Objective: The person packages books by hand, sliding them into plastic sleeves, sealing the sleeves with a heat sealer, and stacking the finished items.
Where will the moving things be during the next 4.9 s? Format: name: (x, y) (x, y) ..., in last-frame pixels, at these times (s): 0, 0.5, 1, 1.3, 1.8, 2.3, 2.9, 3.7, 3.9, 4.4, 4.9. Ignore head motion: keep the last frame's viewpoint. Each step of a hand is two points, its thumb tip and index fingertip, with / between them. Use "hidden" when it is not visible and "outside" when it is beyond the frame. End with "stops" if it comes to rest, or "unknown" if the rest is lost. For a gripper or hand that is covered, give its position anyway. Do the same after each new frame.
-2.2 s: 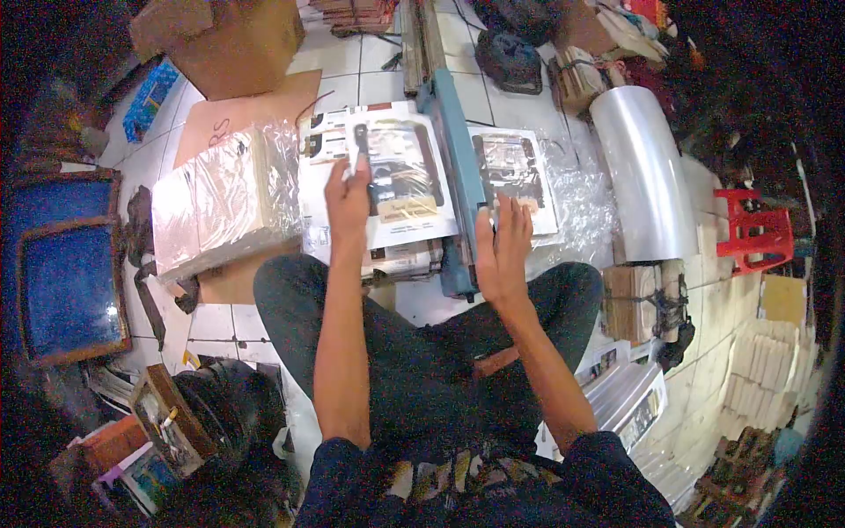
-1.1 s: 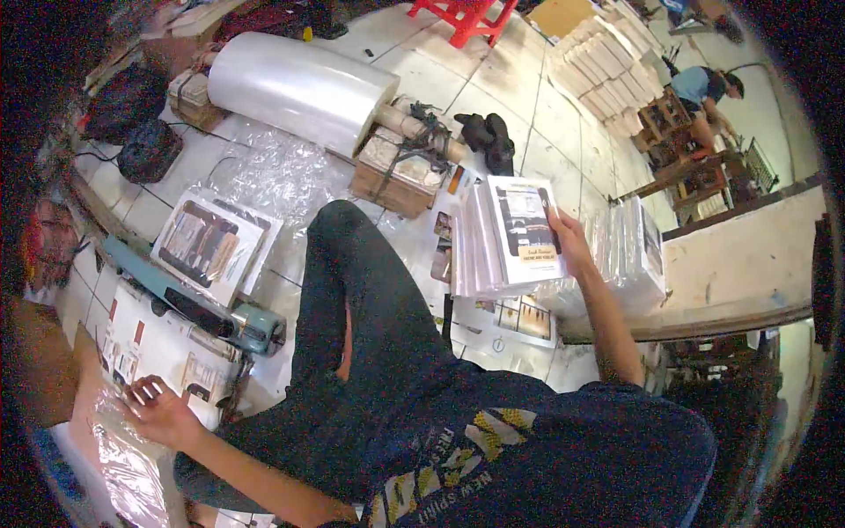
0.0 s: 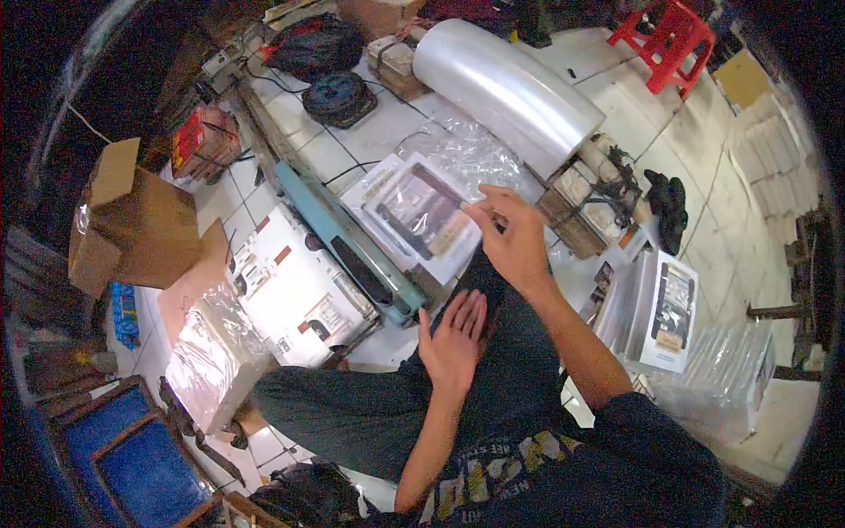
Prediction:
teal heat sealer: (350, 246) (350, 246) (350, 246) (350, 246) (350, 246) (350, 246) (306, 262) (328, 244) (329, 247) (348, 242) (348, 242)
plastic-wrapped book: (422, 211) (505, 301) (504, 313) (507, 310) (453, 323) (317, 266) (322, 261) (320, 266) (318, 264) (268, 275) (241, 260)
left hand: (425, 306)/(465, 291) (482, 310)/(486, 299) (468, 312)/(482, 300) (478, 313)/(484, 302) (417, 329)/(418, 316) (281, 269)/(291, 273) (286, 268)/(297, 277) (285, 270)/(295, 277) (283, 272)/(291, 280) (235, 290)/(238, 291) (212, 300)/(215, 285)
right hand: (477, 202)/(480, 198) (575, 347)/(571, 339) (529, 256)/(524, 238) (551, 226)/(542, 233) (506, 294)/(502, 295) (360, 225)/(358, 226) (323, 255)/(343, 216) (351, 270)/(362, 239) (346, 270)/(359, 238) (367, 220)/(372, 217) (385, 163)/(391, 155)

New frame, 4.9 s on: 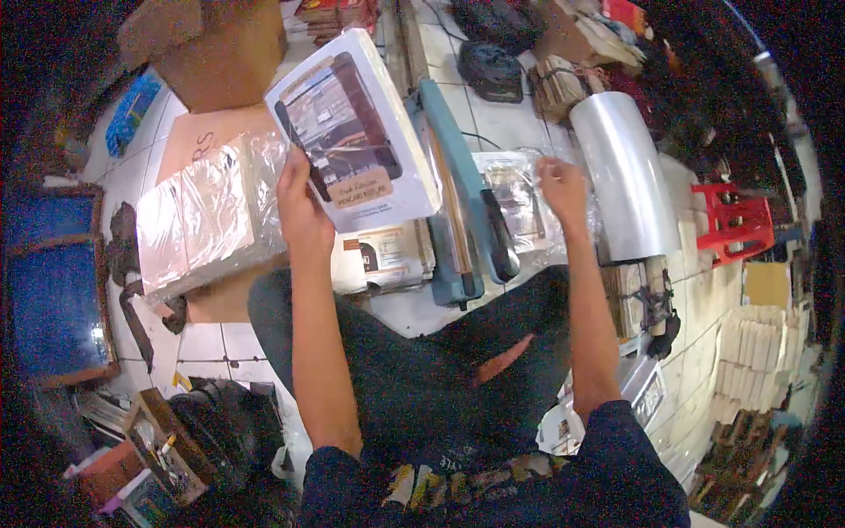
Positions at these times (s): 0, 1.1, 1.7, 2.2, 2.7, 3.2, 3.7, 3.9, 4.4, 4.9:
plastic-wrapped book: (351, 135) (653, 415) (647, 411) stops
plastic-wrapped book: (172, 238) hidden (172, 245) (270, 317) (286, 373) (289, 385) (370, 340) (402, 249) (402, 204) (402, 203)
plastic-wrapped book: (224, 201) hidden (214, 197) (295, 271) (378, 341) (409, 341) (499, 321) (522, 236) (507, 191) (503, 190)
left hand: (298, 149)/(311, 137) (276, 177)/(248, 123) (212, 254)/(215, 233) (282, 391)/(263, 370) (241, 363)/(213, 351) (235, 382)/(242, 365) (323, 306)/(329, 313) (363, 214)/(364, 236) (365, 174)/(367, 203) (365, 169)/(366, 202)
right hand: (539, 162)/(541, 159) (672, 421)/(661, 416) (659, 381)/(668, 373) (456, 349)/(395, 334) (403, 342)/(403, 324) (443, 328)/(429, 317) (527, 324)/(518, 312) (548, 239)/(539, 231) (531, 190)/(524, 184) (468, 211)/(505, 187)

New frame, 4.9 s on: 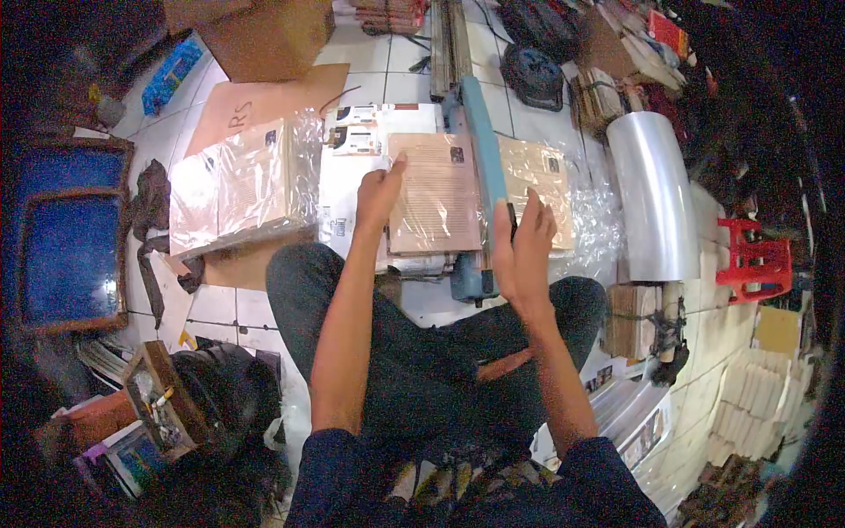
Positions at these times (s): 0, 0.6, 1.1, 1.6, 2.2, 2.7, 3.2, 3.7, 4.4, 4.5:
plastic-wrapped book: (433, 193) (431, 194) (426, 174) (731, 388) (642, 442) (653, 439) stops
plastic-wrapped book: (535, 191) (535, 191) (535, 191) (535, 191) (535, 191) (535, 191) (554, 220) (581, 328) (571, 361) (573, 359)
left hand: (401, 155)/(397, 187) (413, 159)/(403, 178) (371, 147)/(391, 137) (378, 156)/(394, 143) (375, 158)/(388, 151) (407, 187)/(407, 181) (546, 339)/(541, 329) (540, 302)/(560, 306) (549, 344)/(546, 328) (554, 353)/(550, 332)
right hand: (497, 208)/(536, 189) (500, 222)/(521, 201) (517, 203)/(571, 160) (702, 371)/(731, 347) (664, 448)/(658, 450) (574, 238)/(590, 241) (597, 253)/(595, 259) (632, 385)/(638, 378) (641, 319)/(634, 319) (643, 316)/(635, 317)

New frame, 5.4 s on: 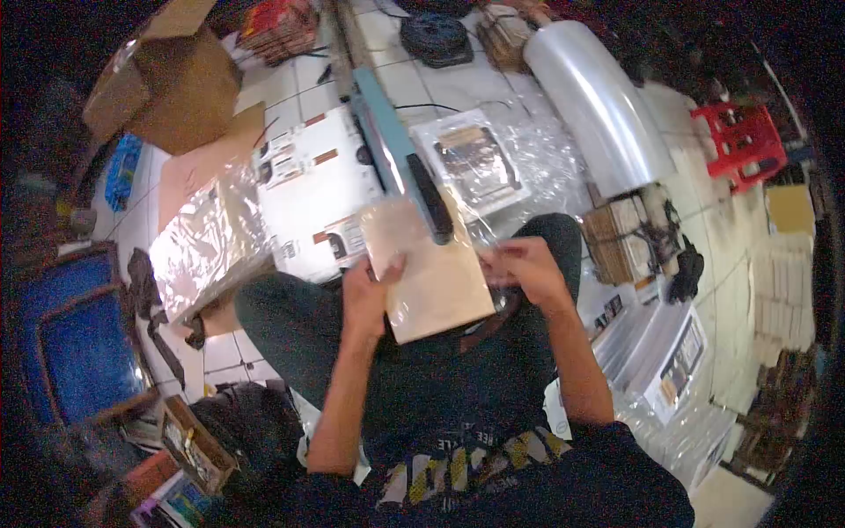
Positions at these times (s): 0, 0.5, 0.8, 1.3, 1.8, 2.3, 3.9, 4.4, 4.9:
plastic-wrapped book: (426, 267) (360, 179) (362, 180) (364, 181) (362, 182) (332, 183) (680, 387) (676, 359) (676, 359)
left hand: (406, 258)/(398, 249) (331, 174)/(331, 175) (334, 173)/(335, 175) (332, 172)/(332, 177) (332, 174)/(331, 179) (301, 176)/(299, 187) (563, 356)/(562, 332) (224, 268)/(203, 238) (188, 305)/(170, 288)
right hand: (487, 251)/(483, 251) (421, 161)/(420, 164) (423, 149)/(428, 149) (404, 177)/(433, 157) (414, 177)/(432, 160) (427, 144)/(430, 138) (749, 340)/(723, 335) (734, 330)/(733, 338) (468, 308)/(471, 302)

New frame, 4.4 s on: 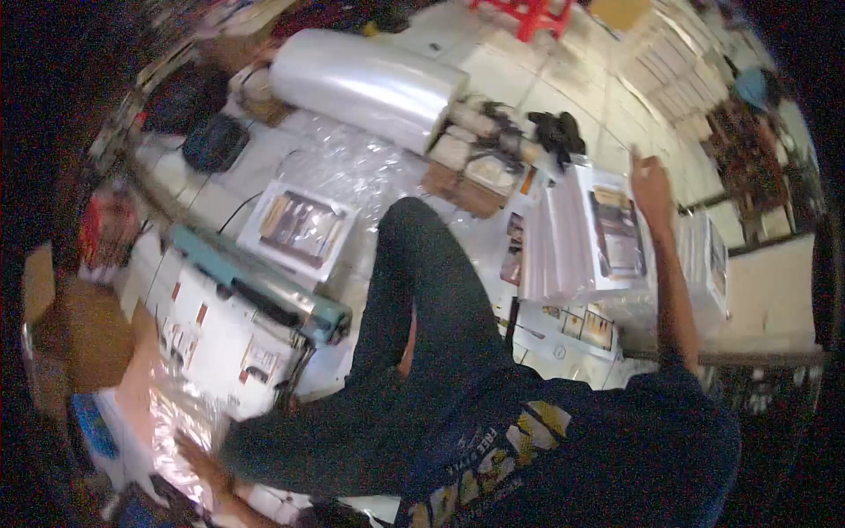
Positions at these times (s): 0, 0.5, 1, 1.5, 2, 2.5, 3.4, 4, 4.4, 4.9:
plastic-wrapped book: (188, 462) (178, 460) (261, 495) (294, 480) (287, 477) (238, 328) (233, 326) (210, 336) (231, 373) (589, 187)
plastic-wrapped book: (181, 412) (181, 431) (301, 436) (315, 409) (352, 378) (285, 230) stops
left hand: (211, 444)/(180, 435) (203, 492)/(183, 489) (349, 469)/(314, 451) (264, 505)/(268, 495) (251, 490)/(252, 487) (210, 340)/(217, 348) (205, 328)/(214, 337) (184, 349)/(190, 345) (187, 364)/(193, 342) (178, 366)/(182, 347)
right hand: (634, 151)/(642, 157) (340, 369)/(342, 360) (294, 417)/(288, 411) (306, 405)/(299, 391) (351, 376)/(343, 362) (283, 220)/(284, 213) (256, 309)/(252, 263) (259, 306)/(253, 265) (233, 368)/(199, 367) (640, 167)/(634, 152)

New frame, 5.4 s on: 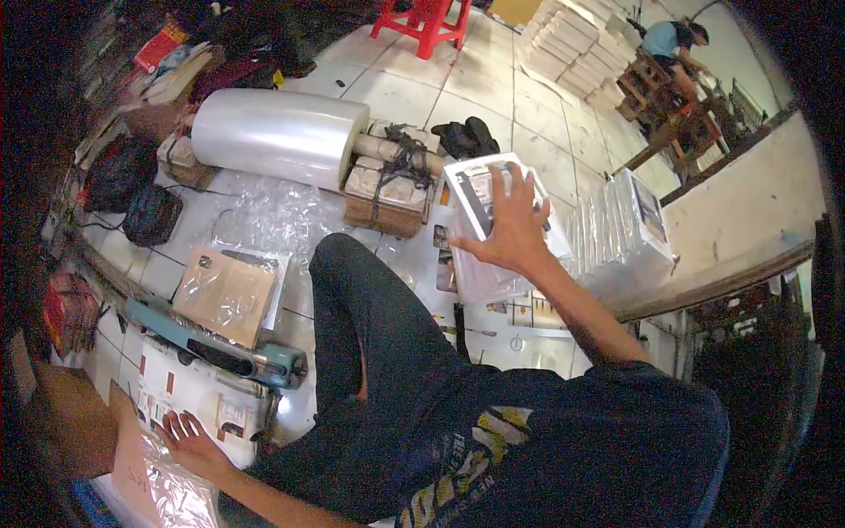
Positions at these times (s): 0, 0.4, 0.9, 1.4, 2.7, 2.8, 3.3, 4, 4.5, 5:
teal heat sealer: (216, 343) (216, 343) (216, 343) (216, 343) (216, 343) (216, 343) (216, 343) (195, 352) (191, 361) (191, 361)
plastic-wrapped book: (499, 205) (531, 197) stops
plastic-wrapped book: (224, 294) (224, 294) (224, 294) (226, 294) (274, 375) (244, 382) (197, 375) (200, 373) (177, 398) (155, 433)
left hand: (157, 430)/(161, 414) (160, 428)/(163, 411) (162, 428)/(162, 411) (240, 405)/(251, 401) (252, 391)/(256, 390) (221, 397)/(228, 396) (180, 397)/(186, 394) (182, 394)/(190, 393) (163, 423)/(168, 422) (156, 466)/(152, 462)
right hand: (466, 232)/(507, 165) (498, 224)/(539, 162) (417, 200)/(444, 151) (265, 268)/(275, 264) (327, 336)/(331, 334) (292, 344)/(295, 342) (249, 332)/(248, 336) (215, 353)/(218, 321) (192, 349)/(195, 323) (248, 365)/(219, 337)

